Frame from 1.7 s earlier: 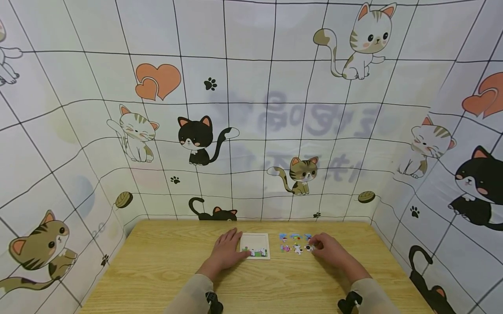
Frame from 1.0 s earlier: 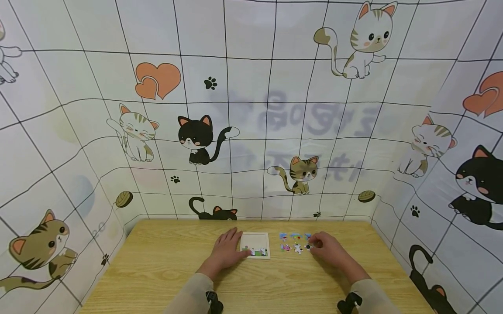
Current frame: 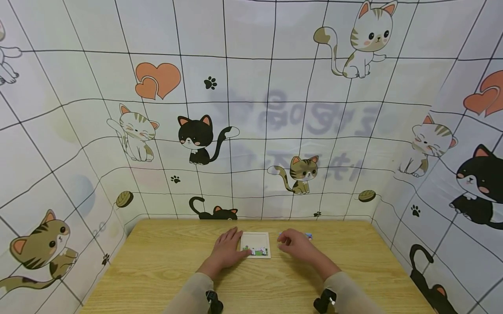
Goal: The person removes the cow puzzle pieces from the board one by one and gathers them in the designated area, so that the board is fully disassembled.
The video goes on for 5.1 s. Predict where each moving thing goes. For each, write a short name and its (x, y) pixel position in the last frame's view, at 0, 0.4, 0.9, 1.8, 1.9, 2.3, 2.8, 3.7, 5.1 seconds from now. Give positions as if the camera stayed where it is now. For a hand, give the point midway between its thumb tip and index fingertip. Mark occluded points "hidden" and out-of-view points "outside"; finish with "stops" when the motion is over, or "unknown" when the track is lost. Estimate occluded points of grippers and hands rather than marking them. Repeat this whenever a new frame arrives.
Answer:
green and yellow puzzle piece: (246, 249) (246, 249) (246, 249) (247, 251) (247, 251) (247, 251) (248, 250) (247, 249) (257, 250)
right hand: (282, 244) (267, 247) (255, 247) (251, 251) (251, 251) (251, 251) (251, 251) (251, 250) (261, 249)

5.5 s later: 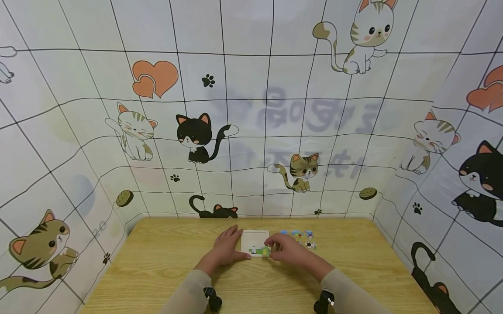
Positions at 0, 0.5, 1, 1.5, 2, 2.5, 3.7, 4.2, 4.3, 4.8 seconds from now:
green and yellow puzzle piece: (266, 251) (276, 251) (284, 254) (287, 257) (287, 258) (288, 258) (287, 258) hidden hidden hidden
right hand: (271, 250) (280, 249) (287, 251) (291, 255) (291, 259) (291, 258) (291, 257) (275, 250) (271, 249) (259, 250)

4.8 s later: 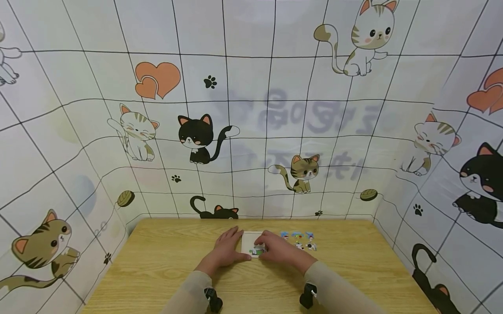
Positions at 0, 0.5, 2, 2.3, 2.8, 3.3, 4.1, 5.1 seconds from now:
green and white cow puzzle piece: (256, 251) (256, 251) (256, 251) (256, 250) (258, 251) (261, 250) (277, 249) (293, 252)
right hand: (259, 251) (259, 253) (258, 253) (259, 253) (260, 253) (264, 252) (278, 251) (294, 253)

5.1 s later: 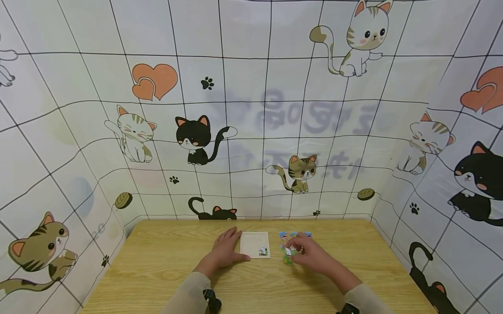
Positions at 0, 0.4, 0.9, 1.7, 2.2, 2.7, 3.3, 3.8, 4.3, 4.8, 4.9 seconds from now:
green and white cow puzzle piece: (292, 252) (296, 254) (301, 257) (301, 258) (302, 259) (301, 260) (301, 260) (299, 261) hidden hidden hidden
right hand: (292, 253) (297, 255) (302, 258) (302, 260) (302, 260) (303, 261) (302, 261) (299, 256) (280, 248) (265, 250) (264, 251)

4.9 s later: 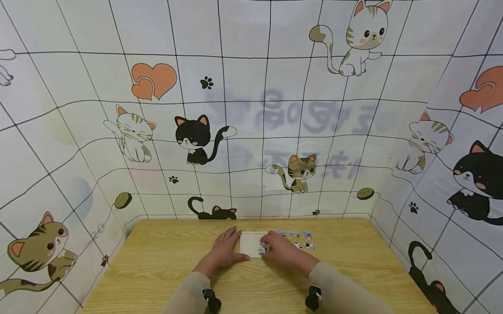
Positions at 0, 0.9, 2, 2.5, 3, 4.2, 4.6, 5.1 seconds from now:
mostly white cow puzzle corner piece: (263, 250) (262, 249) (263, 249) (263, 249) (268, 248) (285, 247) (293, 247) (301, 248)
right hand: (264, 250) (264, 252) (263, 252) (265, 252) (269, 247) (285, 247) (294, 248) (304, 250)

